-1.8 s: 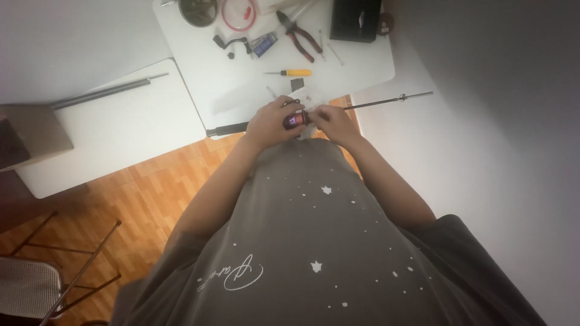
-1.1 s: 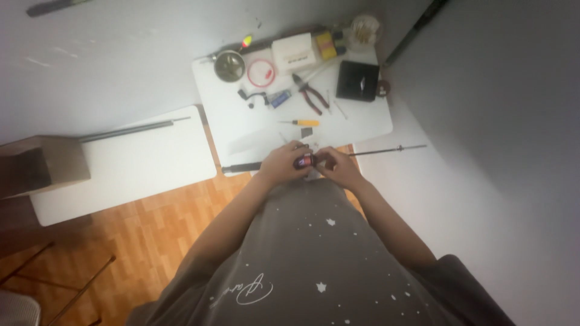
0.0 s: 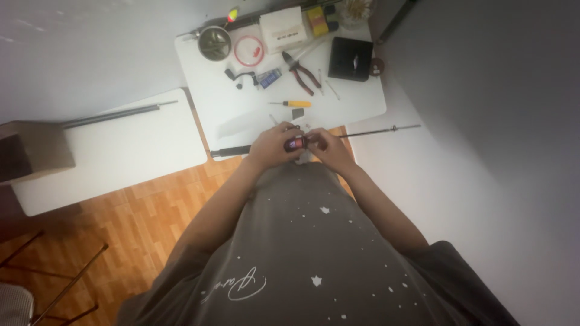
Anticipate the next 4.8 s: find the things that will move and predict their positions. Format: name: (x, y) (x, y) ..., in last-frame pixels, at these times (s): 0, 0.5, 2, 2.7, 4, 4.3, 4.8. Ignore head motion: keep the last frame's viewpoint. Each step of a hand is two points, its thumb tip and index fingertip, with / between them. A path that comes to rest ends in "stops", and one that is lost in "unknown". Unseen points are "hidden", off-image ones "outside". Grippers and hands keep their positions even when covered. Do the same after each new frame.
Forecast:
black fishing rod with spinning reel: (297, 142) (297, 141) (310, 136) (312, 134) (310, 136) stops
left hand: (301, 151)/(302, 134) (302, 150)/(302, 132) (297, 144)/(299, 123) (302, 148)/(304, 125) (304, 137)/(305, 124) (303, 143)/(305, 127) (307, 144)/(306, 129)
right hand: (308, 147)/(308, 136) (310, 141)/(311, 142) (324, 134)/(319, 136) (315, 144)/(310, 144) (311, 145)/(307, 141) (322, 142)/(319, 140) (313, 143)/(313, 136)

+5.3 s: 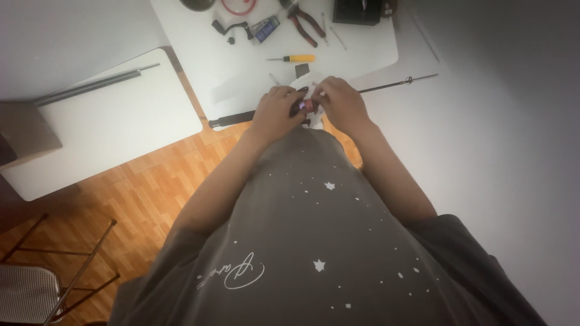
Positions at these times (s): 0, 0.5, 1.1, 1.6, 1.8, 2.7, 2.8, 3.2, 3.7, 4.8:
right hand: (317, 96)/(319, 97) (318, 107)/(319, 107) (316, 115)/(325, 109) (316, 115)/(312, 117) (330, 121)/(324, 119) (313, 114)/(309, 115) stops

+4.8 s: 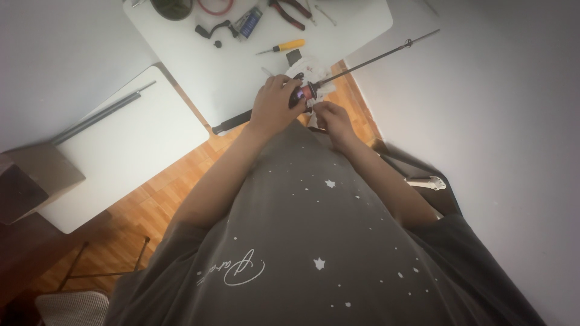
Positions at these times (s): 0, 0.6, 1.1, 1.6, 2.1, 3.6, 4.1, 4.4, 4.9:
right hand: (318, 107)/(313, 109) (316, 109)/(312, 112) (324, 105)/(331, 95) (320, 104)/(317, 105) (317, 85)/(318, 84) (326, 113)/(325, 121) (316, 116)/(315, 123) (321, 85)/(323, 85) (327, 117)/(327, 117)

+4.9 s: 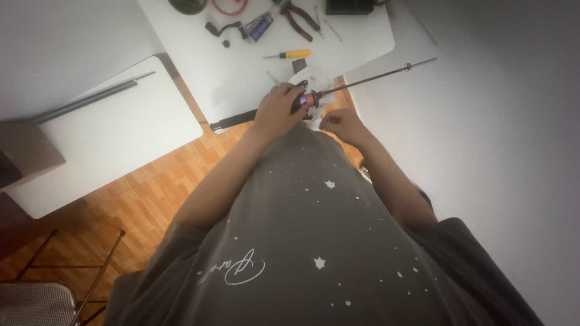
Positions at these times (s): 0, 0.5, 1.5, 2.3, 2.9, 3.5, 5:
left hand: (305, 107)/(302, 89) (304, 115)/(303, 89) (303, 114)/(301, 93) (300, 113)/(304, 90) (306, 107)/(309, 102) (307, 106)/(310, 102) (321, 109)/(322, 104)
right hand: (324, 126)/(323, 126) (341, 86)/(342, 93) (347, 103)/(350, 102) (434, 127)/(430, 138) (498, 99)/(490, 114) (522, 67)/(512, 69) (327, 105)/(319, 91)

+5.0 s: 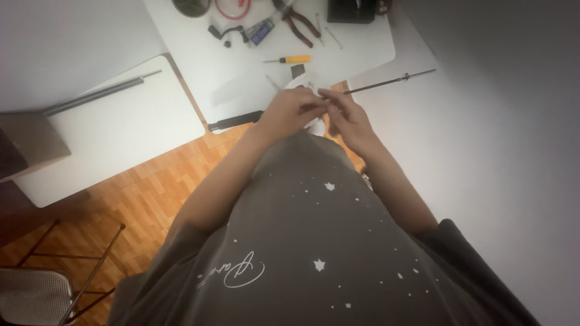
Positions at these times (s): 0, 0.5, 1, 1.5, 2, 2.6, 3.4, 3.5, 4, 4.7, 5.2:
black fishing rod with spinning reel: (308, 103) (309, 103) (309, 103) (308, 103) (307, 104) (308, 105) (308, 103) (307, 103) (308, 104) (307, 103) (288, 106)
left hand: (323, 112)/(324, 107) (307, 108)/(302, 99) (307, 115)/(305, 95) (309, 109)/(304, 97) (305, 106)/(303, 92) (306, 114)/(303, 97) (306, 109)/(302, 95) (305, 110)/(301, 95) (307, 111)/(303, 95) (304, 105)/(300, 91) (226, 68)/(224, 62)
right hand: (329, 108)/(321, 94) (323, 128)/(320, 133) (318, 93)/(324, 94) (315, 98)/(319, 102) (316, 119)/(313, 125) (313, 87)/(319, 91) (314, 118)/(311, 126) (314, 116)/(311, 121) (314, 86)/(320, 89) (314, 118)/(310, 124) (323, 117)/(321, 124)

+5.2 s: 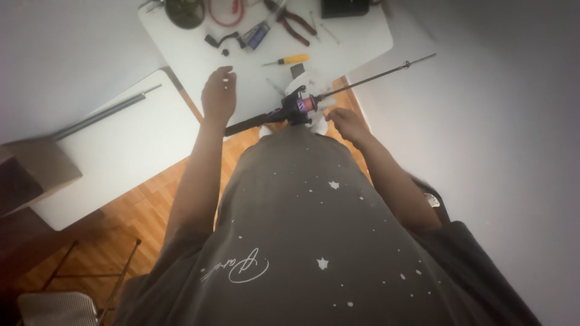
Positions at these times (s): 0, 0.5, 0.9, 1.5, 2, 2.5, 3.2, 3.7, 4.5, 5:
long clear plastic package with blue label: (274, 15) (274, 15) (274, 15) (274, 15) (274, 15) (245, 5) (292, 31) (257, 88) (231, 92) (252, 109)
left hand: (233, 74)/(230, 69) (211, 71)/(206, 63) (217, 58)/(212, 49) (239, 73)/(232, 53) (212, 44)/(204, 23) (250, 35)/(249, 21) (272, 71)/(276, 47) (250, 127)/(247, 108) (253, 122)/(245, 110) (266, 120)/(269, 102)
right hand: (330, 115)/(328, 122) (348, 148)/(344, 149) (355, 168)/(352, 169) (315, 113)/(317, 105) (325, 121)/(327, 111) (343, 158)/(347, 153) (345, 118)/(347, 109) (317, 120)/(315, 123) (334, 131)/(335, 138) (315, 142)/(322, 146)

